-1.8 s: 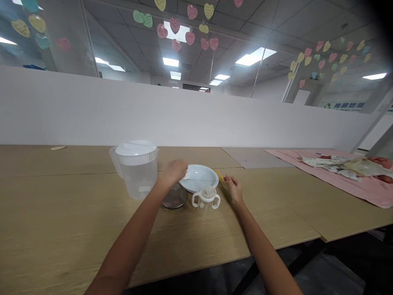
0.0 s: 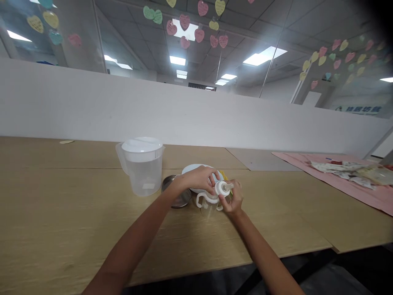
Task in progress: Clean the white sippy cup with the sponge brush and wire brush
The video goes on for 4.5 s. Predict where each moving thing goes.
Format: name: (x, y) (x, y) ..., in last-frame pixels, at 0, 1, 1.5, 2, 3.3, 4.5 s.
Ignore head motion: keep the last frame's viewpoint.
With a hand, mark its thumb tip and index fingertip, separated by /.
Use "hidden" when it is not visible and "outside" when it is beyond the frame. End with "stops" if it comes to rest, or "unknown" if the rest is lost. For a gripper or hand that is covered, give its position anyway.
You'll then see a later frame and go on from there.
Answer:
white screw ring with spout: (222, 188) (215, 190) stops
left hand: (215, 195)/(220, 181) (205, 184)/(217, 175) (218, 193)/(223, 178) (218, 197)/(225, 185) (213, 201)/(220, 177) (217, 196)/(222, 174)
right hand: (220, 194)/(223, 185) (212, 196)/(215, 187) (213, 197)/(214, 186) (213, 198)/(213, 186) (211, 197)/(214, 192) (209, 198)/(214, 193)

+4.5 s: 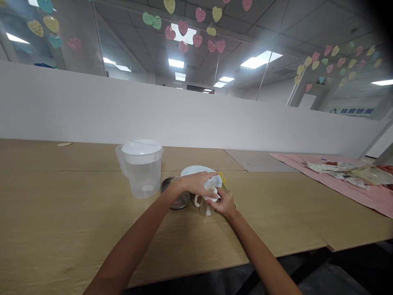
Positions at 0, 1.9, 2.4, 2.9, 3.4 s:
clear plastic dome cap: hidden hidden (187, 178) (193, 177) (214, 179)

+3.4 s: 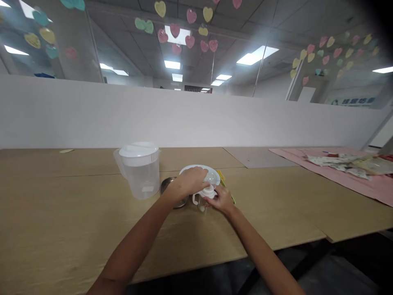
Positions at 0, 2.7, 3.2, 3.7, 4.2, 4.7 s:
clear plastic dome cap: (210, 177) (209, 186) stops
left hand: (210, 183)/(207, 177) (222, 206)/(217, 200) unknown
right hand: (205, 197)/(209, 193) (208, 196)/(213, 179) stops

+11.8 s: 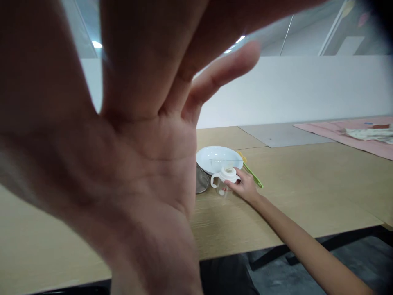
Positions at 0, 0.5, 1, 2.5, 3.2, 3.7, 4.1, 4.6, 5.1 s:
right hand: (225, 180)/(227, 170) (224, 180)/(225, 171) (224, 180)/(226, 172) (222, 183)/(223, 174) (220, 181)/(222, 174) (220, 182)/(222, 177) (219, 182)/(222, 172) (218, 183)/(224, 174) (218, 184)/(221, 174)

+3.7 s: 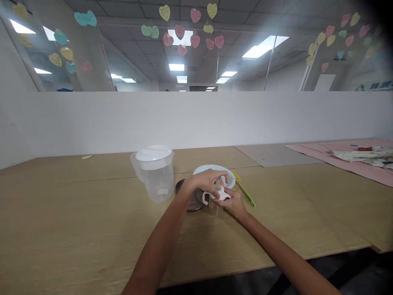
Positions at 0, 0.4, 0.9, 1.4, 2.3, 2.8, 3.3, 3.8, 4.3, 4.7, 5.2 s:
white screw ring with spout: (220, 192) (219, 190) (219, 193) (218, 191) (217, 170) (217, 163) (198, 153) (210, 159) (244, 192) (246, 193) (242, 193)
left hand: (217, 199)/(227, 185) (216, 199)/(228, 188) (220, 195)/(222, 189) (218, 185)/(220, 185) (215, 162)/(215, 167) (213, 154)/(217, 153) (194, 147)/(198, 145) (208, 155)/(212, 152) (247, 194)/(248, 184) (245, 196)/(246, 185) (241, 190)/(243, 190)
right hand: (214, 200)/(217, 195) (214, 200)/(217, 191) (213, 201)/(218, 193) (212, 202)/(216, 193) (215, 201)/(221, 183) (225, 194)/(222, 178) (234, 181)/(226, 174) (229, 184)/(223, 184) (234, 187)/(234, 181) (238, 189)/(240, 184) (233, 190)/(237, 184)

